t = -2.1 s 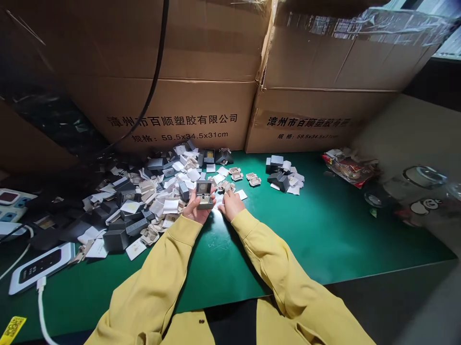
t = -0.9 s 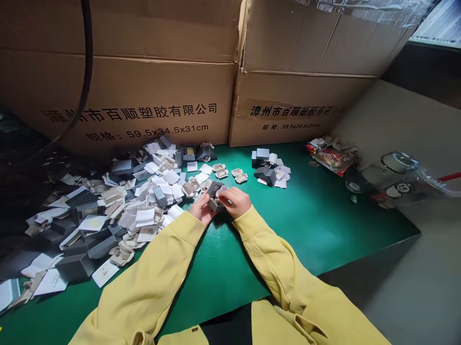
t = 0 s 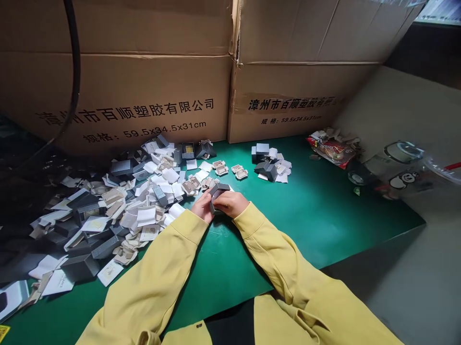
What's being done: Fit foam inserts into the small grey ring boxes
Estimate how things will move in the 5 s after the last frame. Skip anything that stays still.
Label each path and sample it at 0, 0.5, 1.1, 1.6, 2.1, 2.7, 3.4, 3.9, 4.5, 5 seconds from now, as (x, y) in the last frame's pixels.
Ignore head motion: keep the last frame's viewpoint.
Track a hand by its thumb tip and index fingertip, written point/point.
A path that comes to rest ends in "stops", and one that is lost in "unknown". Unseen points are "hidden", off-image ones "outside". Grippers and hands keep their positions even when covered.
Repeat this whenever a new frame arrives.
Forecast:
small grey ring box: (218, 196) (218, 192) (220, 194) (217, 193) (217, 195) (220, 195) (191, 195) (199, 199) (206, 202) (210, 203)
white foam ring insert: hidden hidden hidden hidden hidden hidden (190, 199) (197, 201) (205, 205) (208, 206)
flat white foam pad: (230, 189) (230, 189) (230, 189) (230, 189) (230, 189) (229, 189) (228, 189) (218, 193) (216, 194) (212, 196)
left hand: (212, 193)/(215, 186) (212, 193)/(214, 186) (213, 194)/(216, 186) (212, 193)/(214, 185) (211, 193)/(213, 185) (212, 194)/(213, 183) (181, 194)/(196, 186) (190, 196)/(204, 193) (199, 198)/(207, 195) (204, 199)/(210, 194)
right hand: (214, 204)/(213, 205) (218, 196)/(217, 196) (215, 198)/(220, 198) (212, 198)/(217, 197) (212, 201)/(216, 196) (215, 200)/(215, 194) (227, 192)/(230, 184) (222, 195)/(220, 194) (222, 192)/(218, 189) (218, 194)/(213, 193)

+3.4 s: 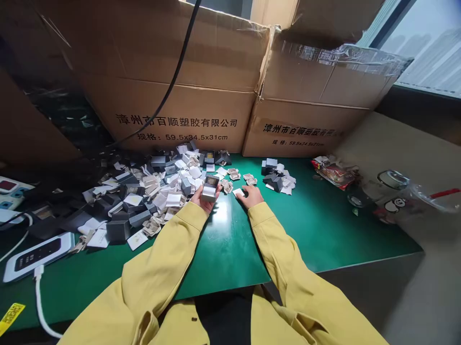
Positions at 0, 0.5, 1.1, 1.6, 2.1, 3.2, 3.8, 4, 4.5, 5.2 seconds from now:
small grey ring box: (210, 189) (215, 194) (220, 198) (224, 197) (227, 200) (221, 205) (214, 205) (214, 205) (227, 193) (227, 195)
white foam ring insert: (209, 192) (214, 196) (219, 200) (223, 199) hidden hidden hidden hidden hidden hidden
flat white foam pad: (238, 193) (231, 192) (231, 190) (228, 189) (227, 200) (220, 207) (214, 207) (214, 207) (228, 193) (228, 195)
white folding box insert: (250, 179) (250, 179) (250, 179) (250, 179) (250, 179) (250, 179) (247, 177) (247, 179) (243, 186) (239, 188)
left hand: (203, 186)/(214, 183) (209, 190)/(219, 190) (215, 194)/(221, 193) (221, 193)/(225, 191) (224, 194)/(228, 194) (225, 197)/(226, 194) (219, 195)/(223, 196) (217, 195)/(223, 196) (229, 184)/(235, 186) (229, 184)/(235, 186)
right hand: (238, 193)/(241, 188) (235, 193)/(233, 193) (236, 189)/(233, 187) (233, 190)/(229, 189) (233, 193)/(230, 193) (226, 197)/(225, 194) (246, 184)/(252, 175) (248, 183)/(253, 175) (247, 194)/(248, 181) (242, 193)/(240, 191)

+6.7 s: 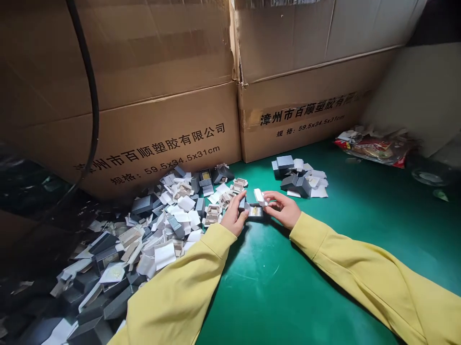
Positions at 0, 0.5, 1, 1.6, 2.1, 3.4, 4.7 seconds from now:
small grey ring box: (249, 207) (247, 206) (249, 208) (252, 209) (252, 212) (257, 213) (258, 215)
white folding box insert: (260, 197) (256, 204) (259, 210) (259, 213) (259, 218) (266, 214) (259, 214)
left hand: (249, 212)/(248, 192) (254, 215)/(249, 195) (254, 215)/(250, 194) (254, 215)/(252, 193) (254, 217)/(255, 195) (258, 220)/(258, 199) (255, 219)/(258, 210)
right hand: (263, 207)/(261, 201) (259, 215)/(257, 206) (263, 219)/(257, 211) (264, 225)/(260, 216) (263, 232)/(258, 222) (261, 221)/(258, 212) (260, 222)/(258, 218)

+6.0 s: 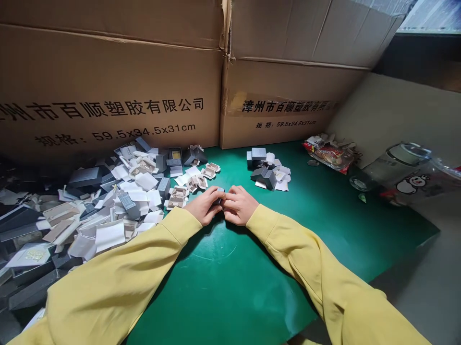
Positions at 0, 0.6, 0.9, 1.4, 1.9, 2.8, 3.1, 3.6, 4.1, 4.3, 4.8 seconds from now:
small grey ring box: (223, 203) (224, 204) (231, 206) (227, 201) (228, 200) (232, 200) (237, 202) (233, 199) (231, 201) (231, 201) (230, 197)
white folding box insert: hidden (224, 203) (232, 205) (229, 200) (230, 199) (234, 199) (238, 202) (236, 199) (230, 201) (230, 201) (230, 195)
left hand: (221, 207)/(226, 201) (221, 209)/(226, 202) (222, 210)/(225, 202) (225, 212)/(219, 206) (225, 212)/(219, 206) (227, 214)/(226, 210) (229, 216)/(229, 215) (228, 210)/(227, 207) (228, 213)/(220, 211) (229, 211)/(221, 209) (227, 207)/(225, 196)
right hand: (224, 212)/(223, 210) (228, 217)/(222, 212) (240, 196)/(233, 191) (235, 200)/(234, 199) (232, 204)/(232, 190) (231, 204)/(234, 188) (230, 202)/(234, 196) (231, 200)/(234, 191) (233, 197)/(233, 193) (233, 196)/(233, 191) (232, 198)/(233, 189)

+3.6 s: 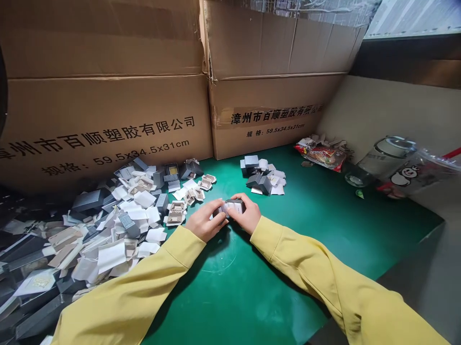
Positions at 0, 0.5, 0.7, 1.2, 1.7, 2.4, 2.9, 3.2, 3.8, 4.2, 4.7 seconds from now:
small grey ring box: (230, 209) (228, 211) (228, 210) (226, 207) (226, 210) (229, 214) (228, 210) (231, 215) (230, 207) (268, 170) (254, 165)
left hand: (225, 220)/(224, 217) (226, 223)/(218, 222) (226, 221)/(219, 220) (224, 217)/(221, 206) (227, 222)/(220, 202) (220, 207)/(214, 208) (225, 221)/(224, 198) (229, 226)/(230, 206) (227, 218)/(226, 199) (265, 180)/(262, 161) (262, 181)/(251, 161)
right hand: (227, 209)/(230, 201) (229, 207)/(229, 203) (229, 206)/(229, 201) (229, 208)/(229, 198) (229, 213)/(228, 197) (230, 209)/(231, 204) (232, 209)/(234, 208) (233, 218)/(235, 220) (226, 220)/(224, 201) (274, 180)/(271, 166) (272, 179)/(274, 166)

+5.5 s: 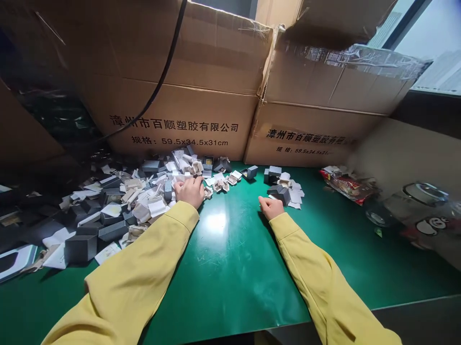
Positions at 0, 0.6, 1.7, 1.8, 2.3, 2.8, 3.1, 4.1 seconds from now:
small grey ring box: hidden (228, 193) (229, 192) (228, 195) (218, 195) (215, 195) (213, 194) (219, 195)
flat white foam pad: hidden hidden (217, 176) (217, 176) (217, 176) (215, 178) (220, 180) (237, 189)
left hand: (203, 184)/(204, 179) (220, 201)/(225, 194) (221, 195)/(219, 182) (217, 189)/(222, 184) (211, 183)/(222, 187) unknown
right hand: (259, 195)/(262, 210) (234, 175)/(235, 164) (234, 190)/(234, 186) (231, 191)/(232, 186) (232, 173)/(228, 178) (216, 179)/(218, 183) (214, 181)/(215, 184) (243, 188)/(244, 190)

